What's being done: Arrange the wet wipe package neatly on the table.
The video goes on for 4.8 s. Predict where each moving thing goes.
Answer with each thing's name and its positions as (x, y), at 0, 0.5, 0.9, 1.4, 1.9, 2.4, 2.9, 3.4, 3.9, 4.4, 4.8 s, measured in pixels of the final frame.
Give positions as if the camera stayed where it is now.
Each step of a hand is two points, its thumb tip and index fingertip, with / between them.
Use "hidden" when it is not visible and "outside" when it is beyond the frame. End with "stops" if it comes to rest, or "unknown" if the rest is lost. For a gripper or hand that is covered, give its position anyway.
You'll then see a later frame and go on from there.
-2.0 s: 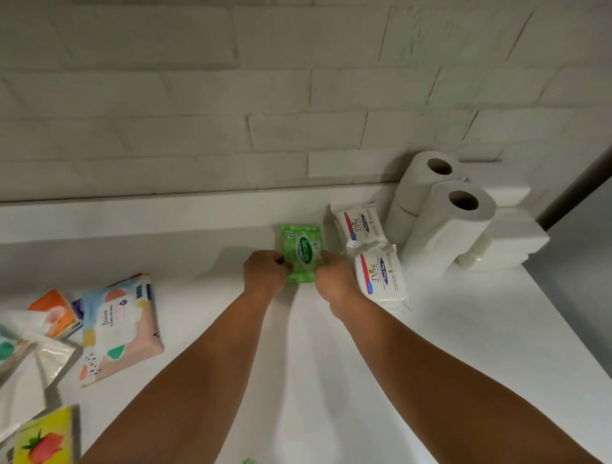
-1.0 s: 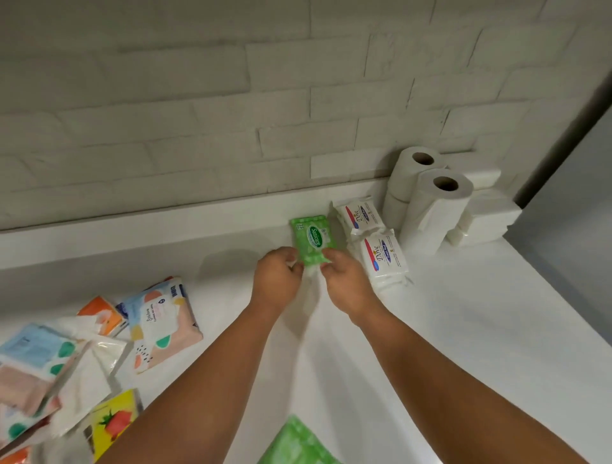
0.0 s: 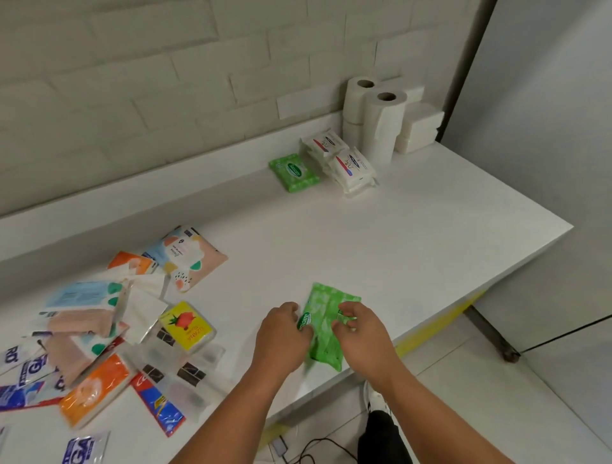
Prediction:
green wet wipe pack: (328, 323) (333, 272) (335, 251) (302, 199) (290, 174) (292, 172) stops
pink and blue wet wipe pack: (186, 256) (186, 256) (186, 256) (186, 256) (186, 256) (186, 256) (186, 256) (186, 256) (191, 255) (230, 205) (251, 187)
left hand: (309, 324)/(298, 305) (337, 293)/(341, 279) (317, 248)/(310, 234) (300, 196)/(305, 196) (289, 177)/(292, 182) (286, 174)/(290, 181) (267, 192)/(261, 191) (195, 256)/(177, 249) (200, 259)/(177, 256) (222, 216)/(217, 197) (247, 199)/(242, 192)
right hand: (335, 321)/(339, 303) (336, 269)/(324, 279) (349, 229)/(336, 226) (321, 184)/(311, 181) (306, 170)/(301, 170) (306, 172)/(305, 168) (284, 189)/(279, 181) (218, 235)/(217, 231) (201, 237)/(208, 235) (245, 200)/(239, 200) (265, 177)/(257, 180)

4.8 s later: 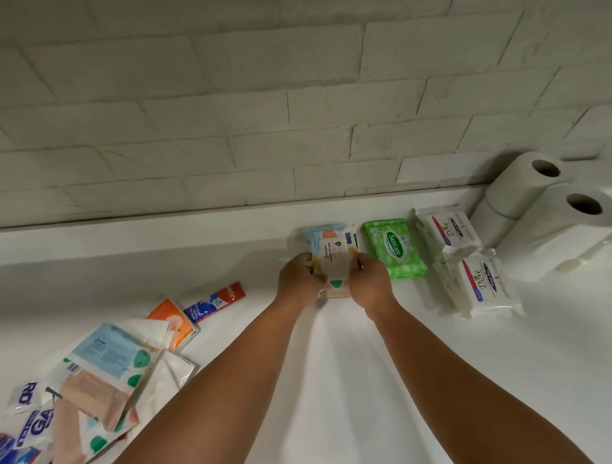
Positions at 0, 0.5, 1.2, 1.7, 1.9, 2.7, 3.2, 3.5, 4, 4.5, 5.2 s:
pink and blue wet wipe pack: (105, 373) (105, 373) (105, 373) (105, 373) (105, 373) (94, 365) (84, 381) (133, 380) (289, 290) (337, 251) (337, 252)
left hand: (324, 279)/(320, 266) (331, 271)/(314, 254) (221, 373)/(221, 348) outside outside (74, 449)/(70, 423) (73, 412)/(56, 383) (126, 402)/(117, 380) (281, 310)/(283, 301) (326, 261)/(329, 260) (325, 259)/(324, 262)
right hand: (356, 260)/(343, 257) (352, 274)/(346, 267) (252, 385)/(248, 358) outside outside (96, 415)/(99, 372) (92, 403)/(76, 373) (126, 395)/(115, 360) (313, 313)/(314, 295) (355, 265)/(350, 267) (338, 275)/(338, 271)

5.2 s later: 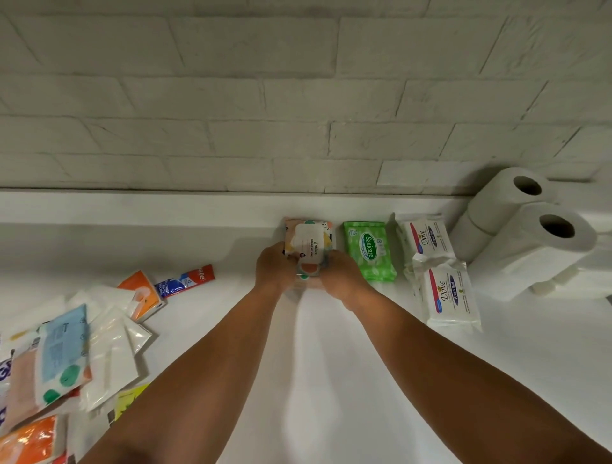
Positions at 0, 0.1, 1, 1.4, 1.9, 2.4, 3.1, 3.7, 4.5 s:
pink and blue wet wipe pack: (48, 364) (48, 364) (48, 364) (49, 355) (38, 351) (81, 318) (271, 274) (309, 240) (309, 243)
left hand: (296, 253)/(295, 255) (295, 252)/(294, 257) (94, 355)/(97, 330) (37, 395)/(25, 370) outside/(5, 357) (49, 345)/(52, 321) (249, 285)/(256, 285) (293, 242)/(297, 246) (295, 252)/(303, 255)
right hand: (305, 270)/(307, 266) (308, 269)/(312, 263) (107, 369)/(106, 335) (67, 401)/(54, 358) (51, 372)/(46, 345) (64, 289)/(62, 290) (272, 273)/(280, 267) (333, 247)/(323, 238) (308, 273)/(312, 250)

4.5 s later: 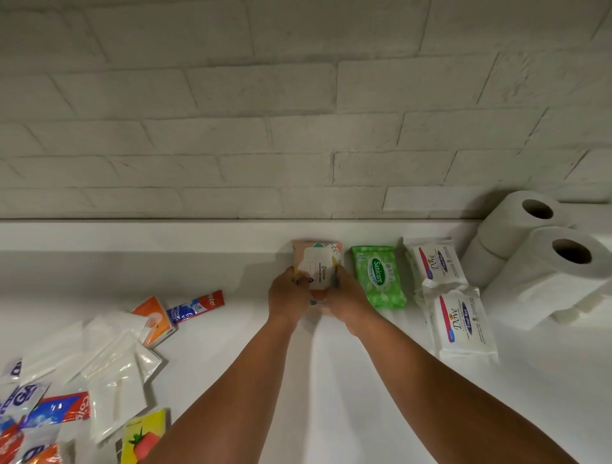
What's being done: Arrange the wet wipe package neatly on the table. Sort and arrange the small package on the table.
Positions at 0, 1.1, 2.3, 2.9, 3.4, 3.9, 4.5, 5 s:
yellow strawberry tissue pack: (143, 439) (143, 439) hidden (151, 431) (160, 410) (198, 358) (267, 273) (273, 265)
left hand: (302, 278)/(310, 280) (191, 327)/(197, 311) (106, 373)/(120, 340) (166, 346)/(175, 314) (116, 370)/(129, 341) (173, 380)/(176, 378) (251, 289)/(249, 299) (258, 277)/(259, 279)
right hand: (314, 300)/(318, 276) (205, 340)/(209, 317) (101, 402)/(119, 373) (130, 453)/(146, 426) (129, 419)/(151, 392) (178, 356)/(175, 351) (266, 301)/(259, 298) (255, 289)/(260, 281)

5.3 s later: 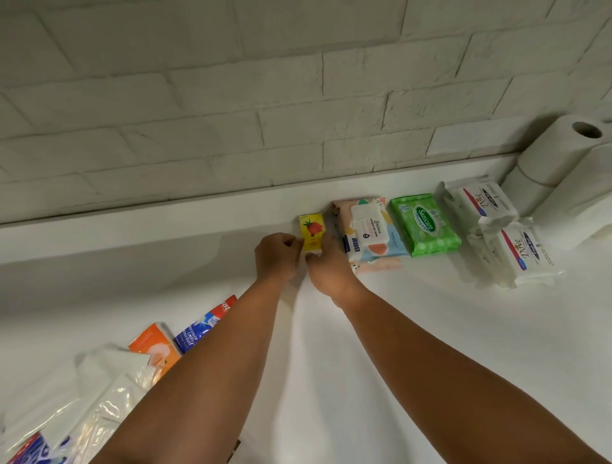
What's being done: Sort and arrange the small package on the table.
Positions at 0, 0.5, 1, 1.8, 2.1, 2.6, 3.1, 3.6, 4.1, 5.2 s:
orange peach tissue pack: (156, 349) (156, 349) (164, 350) (211, 290) (261, 270) (303, 228) (315, 227) stops
left hand: (299, 240)/(301, 248) (189, 312)/(191, 300) (150, 346)/(152, 318) (187, 304)/(186, 289) (251, 297)/(248, 298) (297, 244)/(294, 253) (306, 241)/(307, 247) (302, 239)/(302, 246) (284, 259)/(282, 256) outside
right hand: (311, 257)/(315, 242) (201, 338)/(207, 322) (163, 376)/(184, 354) (223, 310)/(217, 308) (272, 287)/(264, 288) (315, 252)/(315, 241) (324, 257)/(315, 250) (321, 255)/(309, 249) (299, 268)/(298, 252) outside

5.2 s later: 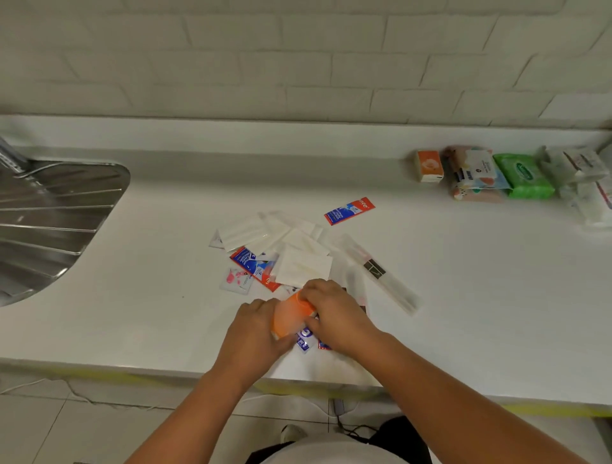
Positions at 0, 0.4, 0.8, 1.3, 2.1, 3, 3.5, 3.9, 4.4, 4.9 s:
orange peach tissue pack: (292, 314) (293, 294) (370, 242) (444, 206) (430, 158) stops
translucent toothbrush packet with black label: (377, 272) (377, 272) (377, 272) (377, 272) (377, 272) (377, 272) (377, 272) (377, 272) (377, 272) (387, 283)
left hand: (299, 338)/(283, 308) (284, 310)/(288, 281) (362, 245)/(374, 206) (457, 219)/(457, 215) (427, 164)/(425, 168) (428, 132)/(438, 154) (435, 136)/(421, 132) (405, 193)/(407, 184) (380, 274)/(391, 265) (388, 282)/(394, 277)
right hand: (305, 315)/(298, 293) (312, 293)/(308, 262) (387, 244)/(380, 234) (463, 212)/(460, 210) (471, 143)/(460, 152) (454, 128)/(440, 145) (449, 136)/(446, 134) (427, 197)/(420, 190) (400, 284)/(400, 270) (410, 297)/(408, 297)

